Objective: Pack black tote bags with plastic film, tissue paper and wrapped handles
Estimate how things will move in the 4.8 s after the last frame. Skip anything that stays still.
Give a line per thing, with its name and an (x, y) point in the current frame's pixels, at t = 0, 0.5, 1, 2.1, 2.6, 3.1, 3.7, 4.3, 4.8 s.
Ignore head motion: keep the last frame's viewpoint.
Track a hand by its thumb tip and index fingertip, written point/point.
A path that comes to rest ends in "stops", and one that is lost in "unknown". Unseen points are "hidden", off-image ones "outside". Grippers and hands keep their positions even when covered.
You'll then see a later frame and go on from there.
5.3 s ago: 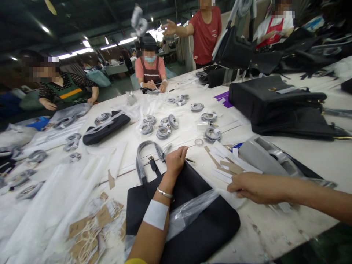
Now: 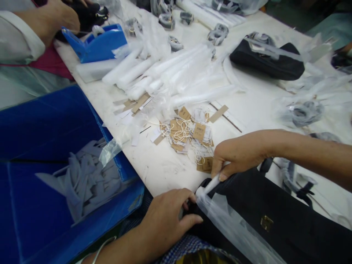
black tote bag with plastic film band: (269, 224) (274, 232) (272, 234) (282, 211) (280, 223) (277, 238) (273, 239) (273, 241) (269, 235)
white foam strip: (213, 183) (219, 195) (213, 201) (238, 204) (259, 214) (300, 234) (259, 247) (276, 257) (251, 231)
left hand: (201, 223)/(195, 207) (208, 224)/(208, 222) (197, 213)/(201, 226) (209, 224)/(215, 215) unknown
right hand: (225, 182)/(220, 186) (236, 188)/(237, 197) (217, 211)/(212, 210) (231, 212)/(225, 208) unknown

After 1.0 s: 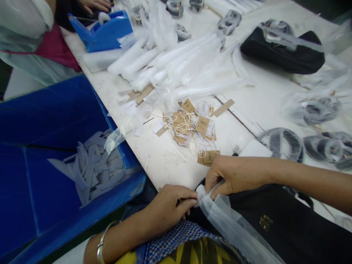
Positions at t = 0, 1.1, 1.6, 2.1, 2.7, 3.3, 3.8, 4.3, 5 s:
black tote bag with plastic film band: (269, 227) (282, 207) (279, 217) (274, 231) (270, 232) (270, 234) (267, 228) (270, 251) (263, 258)
white foam strip: (212, 190) (221, 191) (223, 190) (226, 190) (231, 202) (233, 206) (209, 188) hidden hidden
left hand: (195, 201)/(199, 213) (206, 212)/(213, 205) unknown
right hand: (215, 201)/(210, 200) (229, 203)/(224, 199) unknown

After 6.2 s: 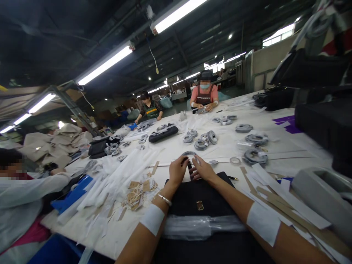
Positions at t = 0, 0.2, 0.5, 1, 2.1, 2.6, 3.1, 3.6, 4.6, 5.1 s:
black tote bag with plastic film band: (205, 220) (203, 218) (202, 213) (204, 203) (206, 222) (207, 230) (208, 233) (208, 234) (207, 230) (206, 231)
small white tissue paper sleeve: hidden hidden hidden hidden (171, 189) (172, 196) (173, 196) (173, 196) (172, 194) (170, 187)
left hand: (189, 162)/(190, 160) (198, 162)/(200, 167) (200, 152)/(202, 152) (211, 152)/(210, 149) (179, 182)/(175, 179) (181, 193)/(180, 187) (182, 193)/(181, 187) (181, 193)/(181, 186) (183, 184)/(181, 187) (175, 186)/(173, 190)
right hand: (193, 160)/(190, 158) (191, 165)/(189, 166) (191, 180)/(186, 177) (192, 178)/(186, 176) (191, 166)/(191, 160) (190, 166)/(192, 161) (190, 166)/(193, 161) (191, 166)/(194, 162) (190, 171)/(184, 163) (185, 182)/(180, 177)

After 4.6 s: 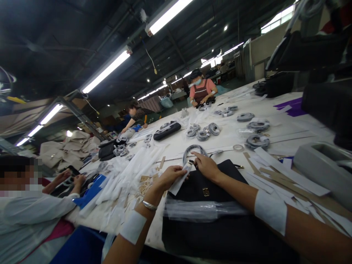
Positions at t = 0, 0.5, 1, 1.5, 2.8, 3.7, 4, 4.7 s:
black tote bag with plastic film band: (215, 209) (214, 210) (214, 209) (214, 209) (214, 209) (215, 209) (215, 210) (206, 187)
small white tissue paper sleeve: (180, 180) (178, 174) (180, 173) (181, 173) (182, 174) (191, 184) (190, 185) (184, 185)
left hand: (189, 170)/(188, 174) (183, 172)/(181, 176) (182, 172)/(178, 177) (184, 175)/(180, 178) (187, 172)/(187, 176) (199, 171)/(197, 170) (198, 170)/(196, 164) (196, 170)/(193, 165)
right hand: (195, 160)/(189, 153) (192, 170)/(186, 166) (191, 174)/(183, 169) (189, 169)/(188, 170) (190, 169)/(189, 164) (198, 168)/(189, 161) (198, 169)/(188, 159) (200, 171)/(188, 160)

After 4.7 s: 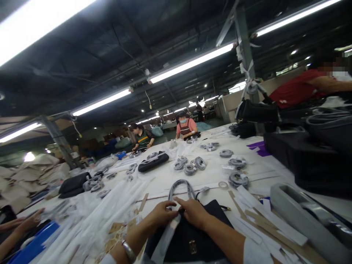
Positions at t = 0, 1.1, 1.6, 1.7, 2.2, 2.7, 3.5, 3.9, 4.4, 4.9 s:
black tote bag with plastic film band: (193, 238) outside outside outside outside outside (196, 254) (196, 241) (191, 233) (189, 227)
small white tissue paper sleeve: (167, 236) (177, 206) (175, 203) (176, 202) (176, 206) (181, 219) (182, 185) (183, 186) (183, 193) (183, 201)
left hand: (182, 213)/(179, 206) (176, 199)/(177, 194) (170, 193)/(173, 192) (168, 190)/(171, 190) (173, 195)/(175, 193) (175, 226)/(177, 224) (171, 192)/(172, 193) (187, 219)/(186, 212) (186, 212)/(185, 207) (185, 219)/(184, 211)
right hand: (186, 214)/(174, 198) (181, 200)/(178, 204) (182, 205)/(181, 208) (184, 210)/(183, 210) (185, 212)/(184, 215) (194, 188)/(194, 183) (186, 193)/(186, 191) (185, 192)/(185, 192) (185, 202)/(184, 203) (183, 209)/(187, 213)

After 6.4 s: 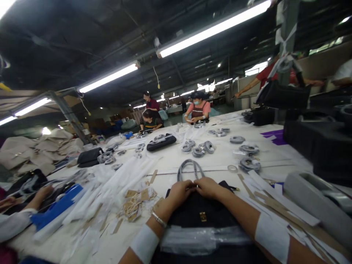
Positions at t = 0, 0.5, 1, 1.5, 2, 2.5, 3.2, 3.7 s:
black tote bag with plastic film band: (203, 229) (206, 237) (210, 240) (212, 237) (215, 238) (216, 237) (214, 234) (201, 230)
left hand: (193, 190)/(194, 187) (183, 160)/(186, 156) (192, 191)/(194, 187) (206, 227)/(209, 222) (203, 230)/(208, 218) (205, 245)/(198, 232) (196, 225)/(202, 210) (204, 243)/(202, 218)
right hand: (195, 189)/(194, 189) (186, 189)/(184, 184) (194, 189)/(187, 188) (200, 190)/(189, 190) (197, 181)/(189, 179) (203, 213)/(204, 217) (214, 224)/(202, 210) (180, 206)/(171, 193)

